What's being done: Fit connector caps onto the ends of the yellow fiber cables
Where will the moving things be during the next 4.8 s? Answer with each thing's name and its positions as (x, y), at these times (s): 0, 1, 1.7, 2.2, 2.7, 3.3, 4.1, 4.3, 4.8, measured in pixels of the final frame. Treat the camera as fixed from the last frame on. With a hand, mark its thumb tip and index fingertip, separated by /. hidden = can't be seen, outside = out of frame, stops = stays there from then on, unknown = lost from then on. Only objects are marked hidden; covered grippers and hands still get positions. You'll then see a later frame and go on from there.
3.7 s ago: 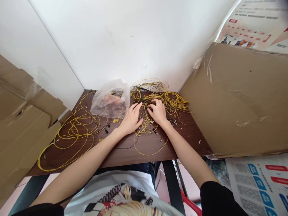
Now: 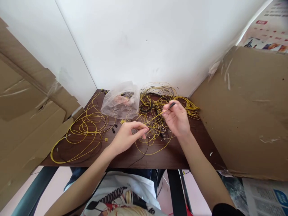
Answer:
yellow and black cable with black connector: (158, 116) (159, 64) (105, 52) (95, 36) outside (143, 70) (130, 72) (132, 81) (129, 77)
tangled bunch of yellow and black cables: (160, 114) (161, 111) (164, 107) (161, 109) stops
left hand: (149, 130)/(149, 134) (146, 53)/(151, 64) (92, 19)/(81, 19) unknown
right hand: (175, 105)/(170, 103) (169, 106)/(169, 102) (184, 106)/(188, 111) (183, 113)/(182, 107) (147, 101)/(144, 105) (162, 82)/(162, 73) (168, 96)/(168, 96) (170, 98)/(170, 98) (175, 101)/(173, 101)

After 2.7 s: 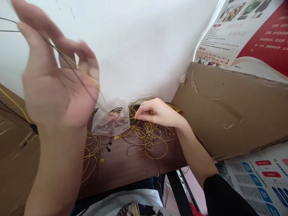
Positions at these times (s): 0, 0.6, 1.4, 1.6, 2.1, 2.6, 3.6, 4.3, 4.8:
yellow and black cable with black connector: (74, 65) (130, 95) (119, 96) (121, 102) (118, 100) (123, 90) (123, 115) (124, 115) (119, 109)
left hand: (37, 24)/(64, 26) (149, 103)/(149, 108) (132, 98)/(134, 99) (133, 103)/(133, 104) (131, 101)/(132, 103) (137, 92)/(138, 94) (135, 113)/(134, 116) (141, 115)/(144, 116) (128, 108)/(133, 112)
right hand: (138, 117)/(135, 121) (146, 101)/(145, 94) (153, 108)/(154, 109) (156, 109)/(156, 109) (160, 112)/(158, 112) (156, 113)/(156, 111) (153, 125)/(151, 126) (152, 120)/(152, 124) (151, 122)/(150, 125)

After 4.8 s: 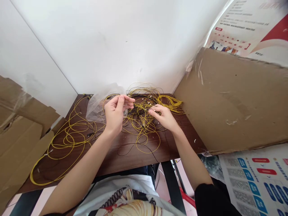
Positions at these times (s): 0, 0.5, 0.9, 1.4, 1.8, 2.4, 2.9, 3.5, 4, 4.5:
yellow and black cable with black connector: (115, 95) (115, 100) (121, 99) (123, 101) (123, 101) (124, 100) (123, 100) stops
left hand: (125, 95)/(131, 100) (126, 99)/(129, 104) (137, 107)/(136, 113) (136, 116)/(137, 115) (137, 114)/(139, 114) (139, 113)/(140, 114) (142, 110)/(141, 114) (141, 110)/(140, 115) stops
right hand: (149, 112)/(148, 115) (152, 113)/(150, 114) (148, 116)/(151, 115) (148, 115)/(149, 116) (146, 113)/(145, 113) (146, 113)/(145, 113) stops

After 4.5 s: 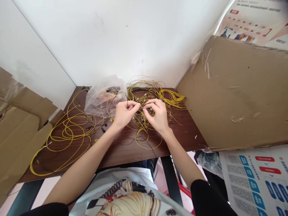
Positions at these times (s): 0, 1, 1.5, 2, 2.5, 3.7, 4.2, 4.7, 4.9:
left hand: (140, 105)/(140, 109) (139, 108)/(141, 102) (142, 107)/(142, 106) (142, 108)/(144, 107) (140, 108)/(141, 111) (143, 111)/(143, 111) stops

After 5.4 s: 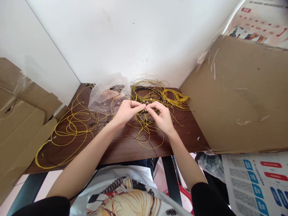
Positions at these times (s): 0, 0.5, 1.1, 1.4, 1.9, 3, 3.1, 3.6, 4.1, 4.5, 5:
yellow and black cable with black connector: (124, 95) (123, 97) (122, 97) (120, 96) (117, 92) (114, 91) (115, 91) (115, 96) (115, 97) (119, 105) (114, 100)
left hand: (148, 106)/(146, 111) (146, 108)/(146, 109) (144, 107)/(144, 109) (144, 103)/(143, 108) (136, 89)/(141, 98) (128, 89)/(136, 95) (127, 88)/(134, 94) (125, 91)/(131, 95) (126, 94)/(130, 98) (133, 102)/(137, 104) (125, 98)/(130, 100)
right hand: (148, 109)/(146, 110) (148, 111)/(148, 110) (149, 111)/(148, 111) (149, 112)/(147, 114) (161, 108)/(158, 107) (150, 110)/(149, 108) (150, 109)/(150, 108) (153, 107)/(152, 106) (153, 108)/(153, 106) (154, 106)/(153, 106) (158, 107)/(156, 109)

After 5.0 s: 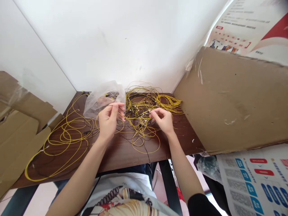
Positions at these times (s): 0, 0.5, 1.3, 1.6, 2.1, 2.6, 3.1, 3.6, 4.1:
yellow and black cable with black connector: (108, 107) (107, 118) (114, 121) (113, 121) (111, 123) (114, 121) (115, 118) (116, 115) (121, 117)
left hand: (119, 104)/(124, 106) (120, 116)/(126, 118) (126, 119)/(129, 124) (124, 119)/(128, 124) (124, 121)/(127, 125) (127, 120)/(130, 120) (131, 118)/(132, 118) (133, 115)/(135, 115) (137, 114)/(141, 117)
right hand: (151, 111)/(150, 114) (162, 117)/(160, 117) (148, 127)/(148, 127) (148, 137)/(148, 137) (147, 122)/(145, 123) (142, 125)/(141, 127) (142, 127)/(140, 129) (148, 115)/(147, 117) (159, 102)/(160, 105)

